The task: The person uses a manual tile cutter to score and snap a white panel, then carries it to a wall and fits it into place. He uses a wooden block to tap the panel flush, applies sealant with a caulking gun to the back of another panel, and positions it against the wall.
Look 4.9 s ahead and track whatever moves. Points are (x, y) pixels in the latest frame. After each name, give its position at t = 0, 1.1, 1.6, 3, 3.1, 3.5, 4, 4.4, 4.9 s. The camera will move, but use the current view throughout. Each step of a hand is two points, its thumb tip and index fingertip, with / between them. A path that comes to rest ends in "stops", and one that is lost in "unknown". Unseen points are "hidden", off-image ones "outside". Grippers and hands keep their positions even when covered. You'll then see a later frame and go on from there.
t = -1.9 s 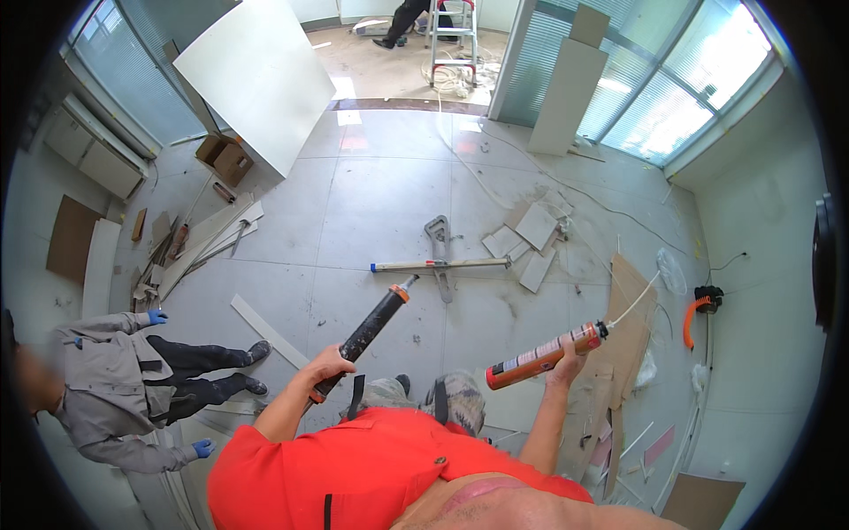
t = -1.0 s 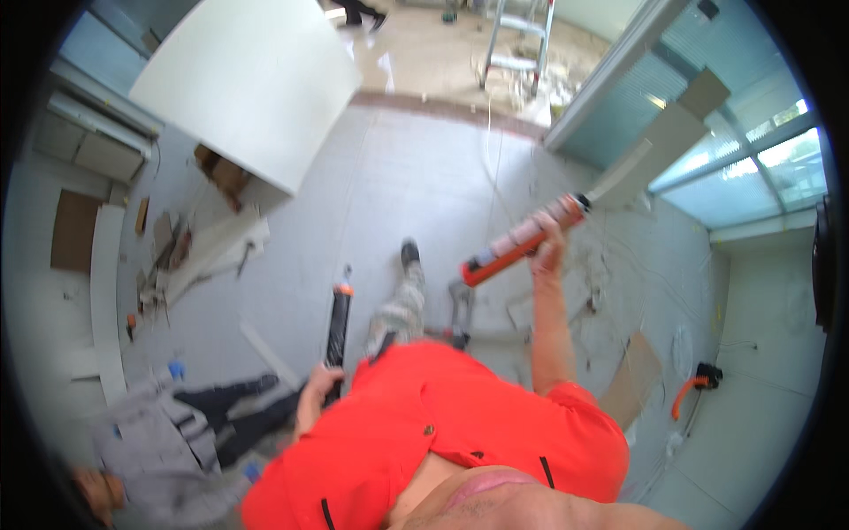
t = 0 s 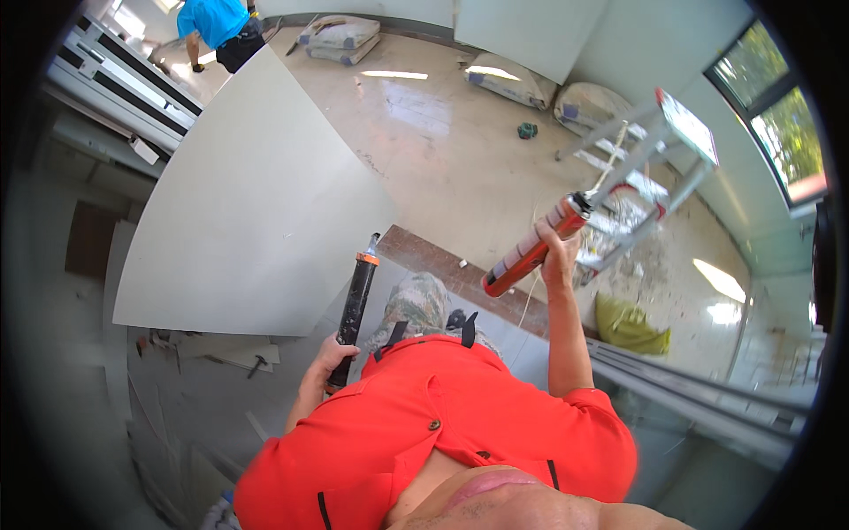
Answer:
black and orange caulking gun: (352, 315) (375, 87) (365, 74) (371, 45) (368, 42) (335, 29) (383, 25) (451, 85) (500, 71)
red spray foam can: (535, 246) outside outside (329, 26) stops
left hand: (358, 350)/(353, 342) (393, 90)/(387, 97) (386, 70)/(382, 78) (384, 23)/(385, 34) (379, 23)/(379, 36) (358, 15)/(351, 28) (350, 18)/(359, 28) (452, 89)/(449, 94) (496, 73)/(482, 81)
right hand: (543, 228)/(557, 209) outside outside (337, 31)/(336, 24) (343, 30)/(346, 28) (344, 37)/(344, 43) (351, 40)/(338, 68) (374, 71)/(371, 87) (443, 73)/(438, 78)

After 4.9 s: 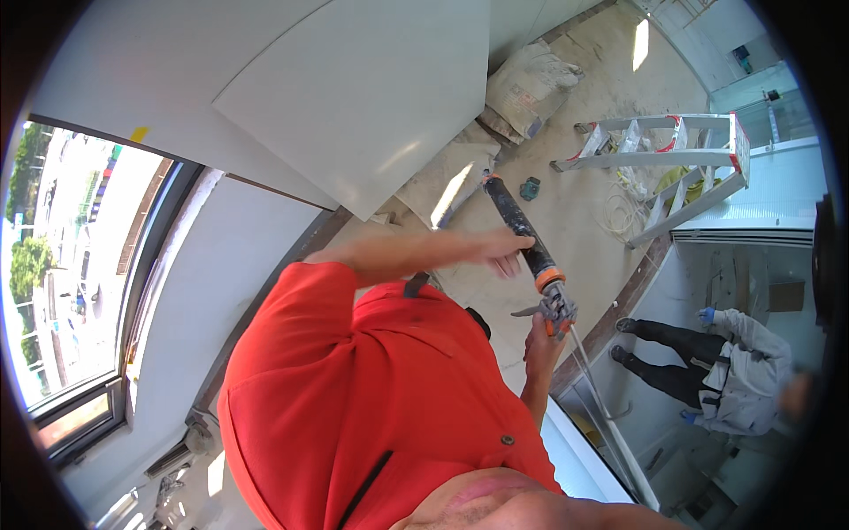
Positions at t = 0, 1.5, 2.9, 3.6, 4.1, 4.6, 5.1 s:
black and orange caulking gun: (523, 236) (507, 354) (496, 335) (506, 325) (501, 419) (520, 310) (563, 281)
large white panel: (371, 99) (472, 111) (654, 314) (629, 307) (582, 302) (545, 272) (532, 255)
left hand: (533, 244)/(520, 260) (461, 26)/(449, 14) (700, 269)/(703, 268) (648, 282)/(649, 281) (564, 256)/(562, 274) (503, 206)/(502, 220) (482, 213)/(481, 226)
right hand: (539, 314)/(541, 320) (505, 374)/(501, 379) (489, 326)/(477, 326) (493, 311)/(491, 305) (476, 382)/(476, 373) (508, 273)/(505, 270) (551, 285)/(549, 278)

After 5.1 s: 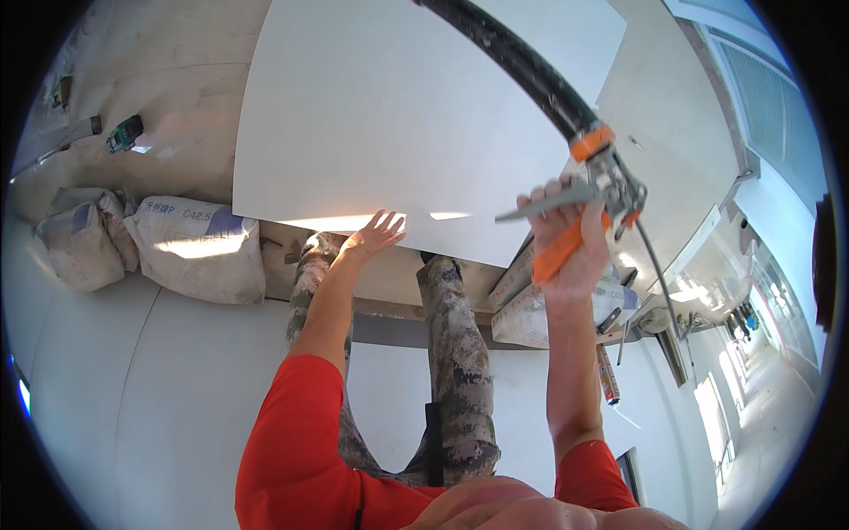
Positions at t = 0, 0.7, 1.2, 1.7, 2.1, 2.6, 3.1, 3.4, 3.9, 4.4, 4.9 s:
black and orange caulking gun: (547, 90) outside outside outside (402, 80) (397, 53) (352, 40) (342, 64) (317, 218) (389, 264) (494, 278)
large white panel: (418, 113) (268, 115) stops
left hand: (383, 238)/(408, 230) (327, 366)/(306, 331) (322, 360)/(301, 326) (269, 326)/(219, 294) unknown
right hand: (606, 201)/(568, 182) outside outside (541, 32)/(517, 30) (533, 165)/(504, 145) (481, 152)/(462, 150) (430, 89)/(417, 104) (418, 125)/(414, 121) (399, 257)/(389, 262) (451, 331)/(437, 317) (524, 333)/(515, 330)

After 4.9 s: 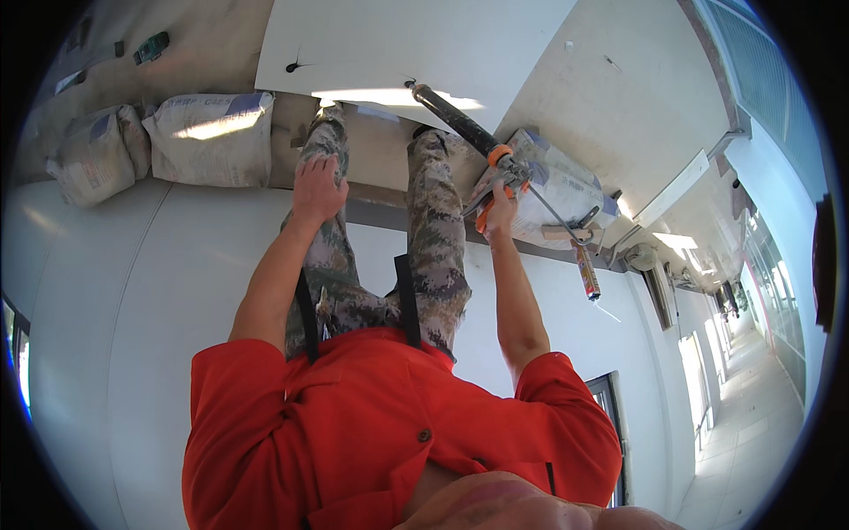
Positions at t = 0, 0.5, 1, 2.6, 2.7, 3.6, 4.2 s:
black and orange caulking gun: (471, 132) (513, 53) (533, 10) (573, 108) (562, 114) (511, 191) (519, 168)
left hand: (342, 179)/(334, 153) (344, 178)/(336, 153) (342, 175)/(334, 151) (339, 179)/(331, 154) (337, 176)/(331, 151) (324, 160)/(315, 136) (345, 181)/(338, 161)
right hand: (498, 181)/(490, 180) (528, 105)/(517, 99) (554, 56)/(540, 52) (581, 160)/(572, 151) (568, 165)/(559, 158) (517, 234)/(508, 226) (542, 201)/(518, 203)

